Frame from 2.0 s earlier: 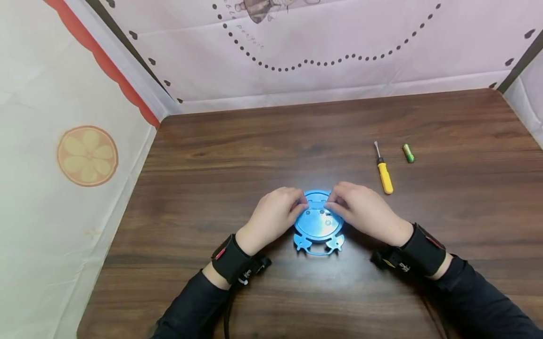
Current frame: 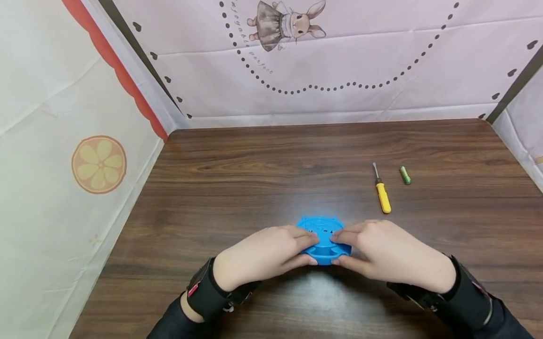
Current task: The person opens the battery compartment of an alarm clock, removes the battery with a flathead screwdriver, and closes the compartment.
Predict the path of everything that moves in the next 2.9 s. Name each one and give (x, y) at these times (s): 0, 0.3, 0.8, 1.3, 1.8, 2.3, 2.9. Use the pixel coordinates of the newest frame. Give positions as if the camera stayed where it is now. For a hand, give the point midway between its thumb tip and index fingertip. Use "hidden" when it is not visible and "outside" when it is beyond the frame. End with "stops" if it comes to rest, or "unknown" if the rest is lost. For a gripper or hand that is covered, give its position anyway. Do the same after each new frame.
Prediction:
blue alarm clock: (323, 240) (325, 247) (320, 234) (319, 224) (316, 221) (315, 224) (315, 219)
left hand: (306, 250) (305, 239) (300, 225) (296, 204) (289, 191) stops
right hand: (321, 250) (321, 243) (326, 228) (320, 206) (326, 194) (322, 193) (320, 198)

